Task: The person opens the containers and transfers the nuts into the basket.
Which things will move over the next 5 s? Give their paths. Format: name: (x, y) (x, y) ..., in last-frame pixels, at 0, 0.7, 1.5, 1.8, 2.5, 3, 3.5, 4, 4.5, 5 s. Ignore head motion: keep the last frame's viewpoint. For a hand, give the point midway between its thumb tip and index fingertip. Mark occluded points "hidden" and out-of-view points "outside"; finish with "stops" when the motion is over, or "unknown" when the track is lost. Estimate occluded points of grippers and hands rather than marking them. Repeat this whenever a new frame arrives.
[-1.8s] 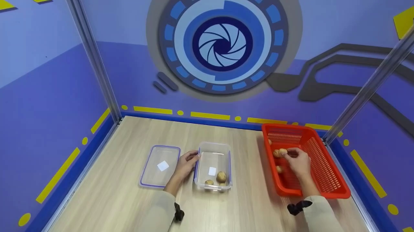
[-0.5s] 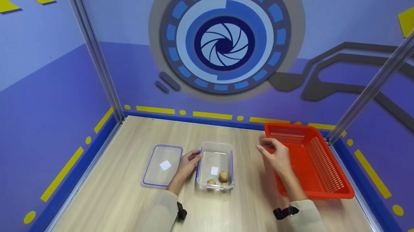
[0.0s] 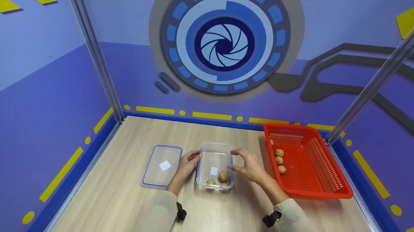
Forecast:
walnut: (223, 177) (223, 177) (223, 175) (222, 175) (222, 176) (222, 174) (223, 169) (253, 155) (284, 150) (293, 151)
right hand: (232, 161) (223, 174) (224, 177) (223, 178) (223, 177) (223, 175) (224, 172) (255, 157) (286, 150) (296, 151)

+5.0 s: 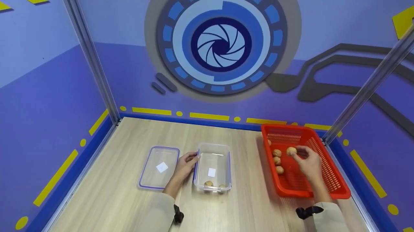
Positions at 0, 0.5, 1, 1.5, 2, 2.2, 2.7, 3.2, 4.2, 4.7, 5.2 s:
walnut: (291, 151) (291, 154) (291, 153) (292, 154) (292, 153) (292, 153) (290, 154) (288, 157) (287, 160) (283, 161) (283, 161)
right hand: (294, 152) (295, 154) (294, 154) (294, 154) (295, 154) (295, 154) (293, 155) (290, 158) (288, 161) (289, 153) (250, 153)

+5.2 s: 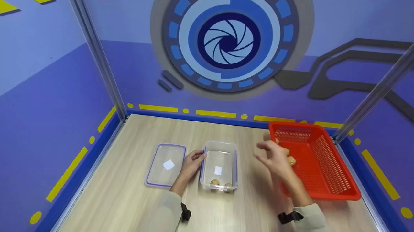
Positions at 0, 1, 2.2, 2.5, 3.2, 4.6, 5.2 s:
walnut: (215, 183) (215, 183) (215, 181) (214, 179) (217, 173) (285, 149) (287, 152)
right hand: (258, 152) (216, 176) (219, 183) (217, 181) (220, 176) (288, 150) (289, 153)

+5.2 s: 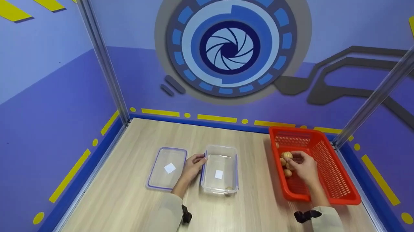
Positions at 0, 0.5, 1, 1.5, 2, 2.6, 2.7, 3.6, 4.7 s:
walnut: (287, 156) (287, 157) (288, 157) (288, 157) (284, 168) stops
right hand: (289, 157) (289, 158) (290, 158) (290, 159) (290, 158) (256, 159) (249, 162) (228, 182) (230, 186)

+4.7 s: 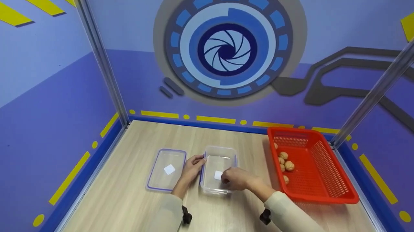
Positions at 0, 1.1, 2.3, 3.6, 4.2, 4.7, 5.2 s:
walnut: (227, 185) (227, 179) (286, 156) (293, 161) (292, 180) stops
right hand: (229, 186) (228, 180) (287, 158) (294, 162) stops

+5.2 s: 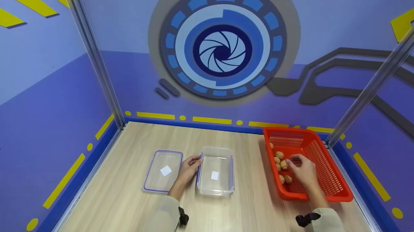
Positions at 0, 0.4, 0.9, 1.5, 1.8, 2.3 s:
right hand: (290, 160) (290, 159) (291, 155) (279, 150) (274, 151) (265, 154)

